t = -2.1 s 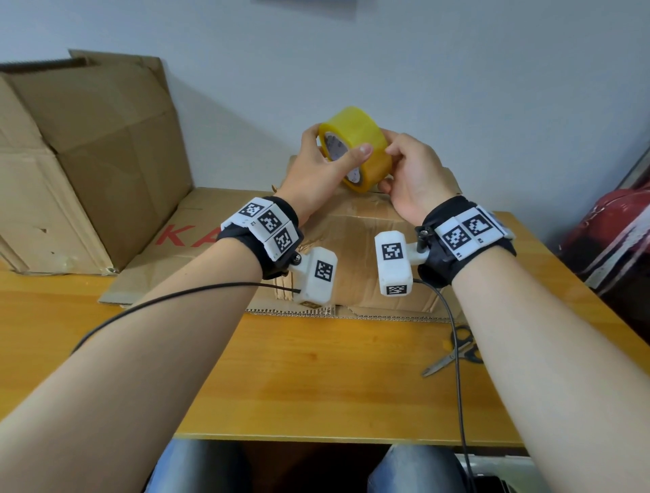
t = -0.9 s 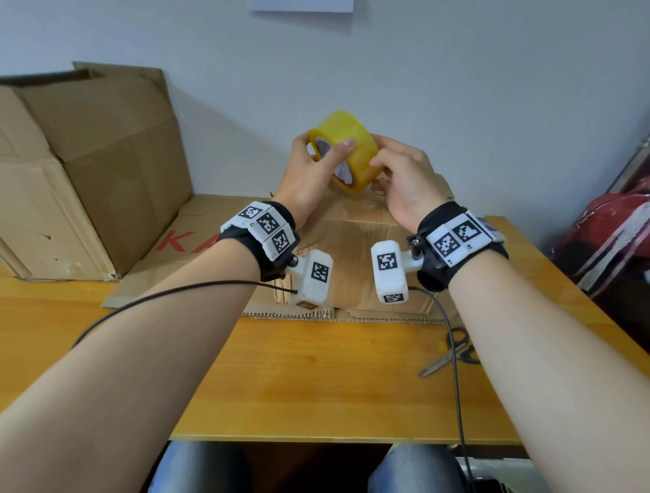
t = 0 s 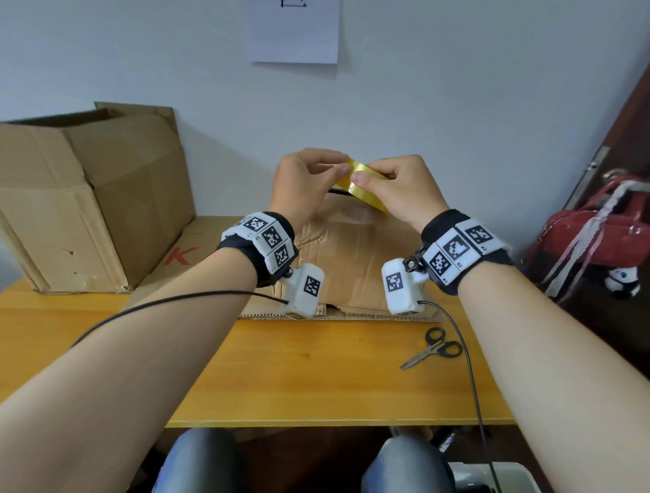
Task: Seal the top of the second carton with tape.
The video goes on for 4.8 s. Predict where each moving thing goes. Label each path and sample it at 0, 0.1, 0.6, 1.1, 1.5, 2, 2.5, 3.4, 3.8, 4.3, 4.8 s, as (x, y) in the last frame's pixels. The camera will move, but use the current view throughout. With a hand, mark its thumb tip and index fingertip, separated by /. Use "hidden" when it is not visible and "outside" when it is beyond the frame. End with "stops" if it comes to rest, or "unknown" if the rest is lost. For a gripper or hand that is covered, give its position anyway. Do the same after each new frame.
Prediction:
right hand: (350, 171)/(348, 178) (350, 173)/(348, 180) (348, 170)/(347, 181) (355, 169)/(358, 183) (357, 171)/(359, 181) (363, 170)/(365, 187) (356, 174)/(355, 187) (360, 171)/(361, 190) (357, 170)/(356, 185) (357, 169)/(357, 185) (364, 169)/(366, 186)

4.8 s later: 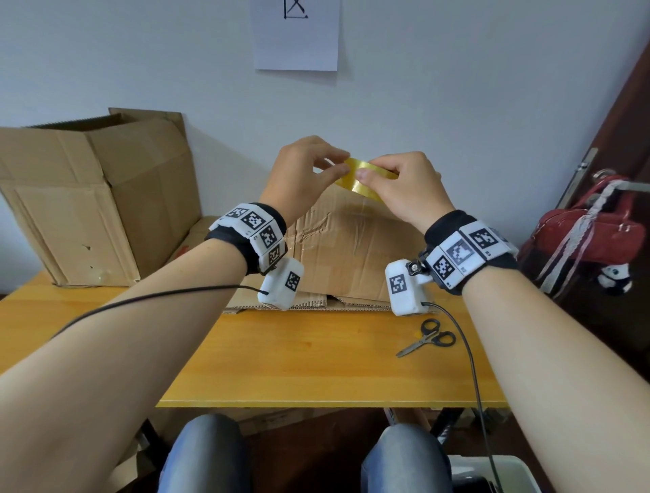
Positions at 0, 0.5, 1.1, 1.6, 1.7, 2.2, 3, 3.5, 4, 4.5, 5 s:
yellow tape roll: (362, 179) (364, 184) (362, 181) (359, 183) (360, 183) (359, 187) (360, 185) (361, 181) (360, 186) (360, 185) (365, 195)
left hand: (345, 164)/(346, 156) (342, 168)/(339, 173) (347, 165)/(345, 162) (333, 157)/(338, 169) (343, 162)/(340, 169) (342, 169)/(340, 172) (338, 167)/(336, 172) (342, 164)/(339, 165) (339, 167)/(341, 169) (339, 167)/(342, 171) (341, 151)/(343, 160)
right hand: (360, 167)/(362, 182) (356, 169)/(356, 183) (360, 168)/(362, 182) (359, 169)/(359, 184) (360, 169)/(362, 183) (357, 173)/(361, 187) (358, 173)/(359, 187) (361, 168)/(369, 186) (357, 172)/(362, 189) (355, 165)/(374, 198) (357, 161)/(385, 197)

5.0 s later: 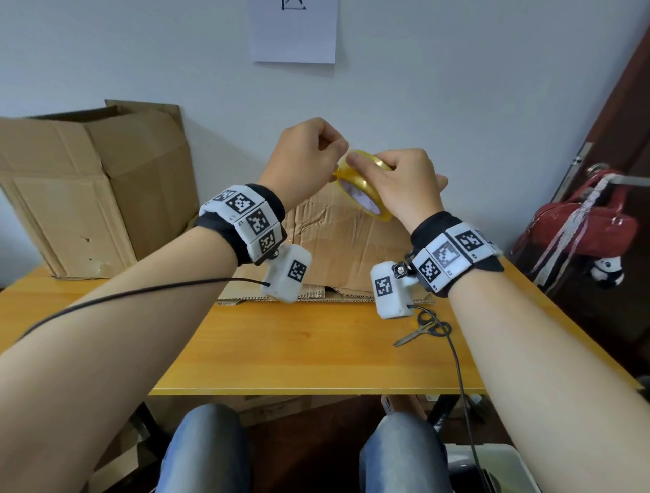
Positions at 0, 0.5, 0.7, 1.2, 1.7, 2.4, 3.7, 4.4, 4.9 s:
yellow tape roll: (364, 186) (343, 196) (345, 204) (345, 217) (342, 260) (338, 287) (327, 308) (326, 310) (330, 294)
left hand: (340, 142)/(341, 150) (318, 132)/(320, 141) (317, 143)/(317, 151) (314, 134)/(315, 145) (305, 140)/(306, 151) (298, 159)/(299, 169) (295, 170)/(292, 180) (289, 158)/(289, 168) (254, 129)/(256, 141)
right hand: (355, 152)/(383, 188) (349, 159)/(376, 196) (345, 160)/(373, 195) (350, 175)/(371, 216) (325, 216)/(358, 244) (319, 247)/(346, 274) (322, 283)/(330, 317) (314, 271)/(335, 301) (311, 286)/(341, 305)

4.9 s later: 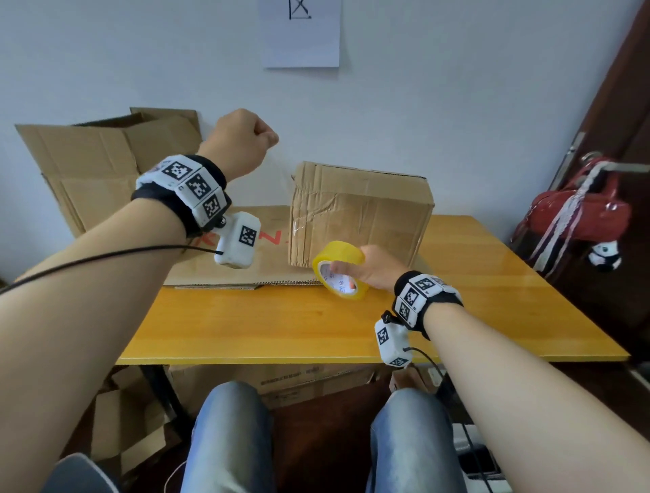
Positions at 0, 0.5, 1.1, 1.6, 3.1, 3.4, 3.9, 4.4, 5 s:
yellow tape roll: (341, 269) (393, 165) (429, 124) (417, 145) (401, 162) (401, 161) (402, 162) (403, 163) (405, 168)
left hand: (274, 128)/(274, 138) (259, 15)/(271, 29) (297, 74)/(297, 84) (301, 138)/(296, 144) (293, 167)/(291, 170) (284, 160)/(283, 164) (267, 167)/(265, 171) (271, 183)/(267, 185) (287, 201)/(282, 207)
right hand: (324, 263)/(351, 280) (409, 182)/(408, 165) (443, 135)/(435, 147) (434, 145)/(444, 154) (420, 160)/(425, 157) (422, 156)/(424, 154) (428, 157)/(421, 150) (424, 160)/(422, 153) (424, 161)/(422, 156)

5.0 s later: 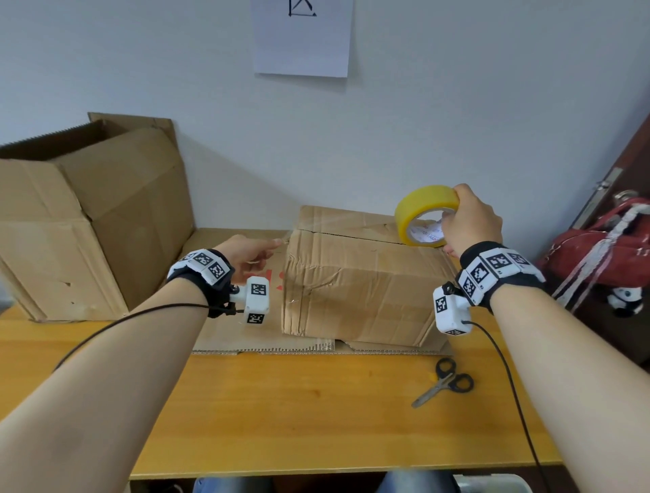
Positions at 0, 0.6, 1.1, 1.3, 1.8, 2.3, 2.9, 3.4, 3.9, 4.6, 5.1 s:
yellow tape roll: (427, 215) (422, 217) (422, 217) (425, 216) (383, 211) (361, 212) (375, 215) (380, 215) (372, 215) (384, 232) (376, 232)
small closed cardboard carton: (366, 275) (366, 275) (366, 275) (366, 278) (335, 264) (331, 275) (358, 269) (360, 274) stops
left hand: (280, 247)/(274, 254) (288, 252)/(281, 265) (290, 226)/(291, 240) (315, 229)/(298, 250) (284, 212)/(261, 195) (339, 279)/(334, 241) (356, 266)/(352, 246) (381, 269)/(358, 240) (378, 269)/(351, 223) (380, 265)/(359, 222) (376, 267)/(344, 224)
right hand: (450, 209)/(448, 204) (447, 211)/(445, 204) (447, 212)/(444, 203) (446, 216)/(443, 211) (379, 221)/(391, 223) (352, 227)/(357, 224) (368, 223)/(373, 230) (374, 212)/(370, 219) (373, 196)/(375, 226) (392, 199)/(392, 228) (369, 210)/(373, 237)

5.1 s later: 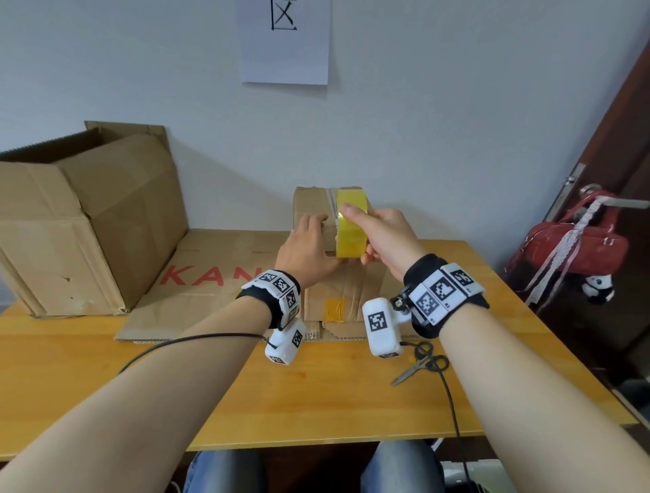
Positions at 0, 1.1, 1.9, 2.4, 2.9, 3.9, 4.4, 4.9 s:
yellow tape roll: (351, 223) (358, 241) (361, 281) (363, 281) (358, 295) (356, 300) stops
left hand: (353, 256)/(325, 218) (353, 252)/(336, 215) (350, 250)/(334, 224) (350, 250)/(335, 221) (341, 267)/(342, 226) (340, 245)/(349, 240) (337, 218)/(334, 231) (338, 204)/(334, 215)
right hand: (341, 201)/(348, 227) (346, 203)/(364, 224) (350, 241)/(360, 261) (351, 243)/(366, 261) (349, 264)/(356, 283) (343, 239)/(339, 258) (343, 216)/(337, 230) (332, 192)/(332, 209)

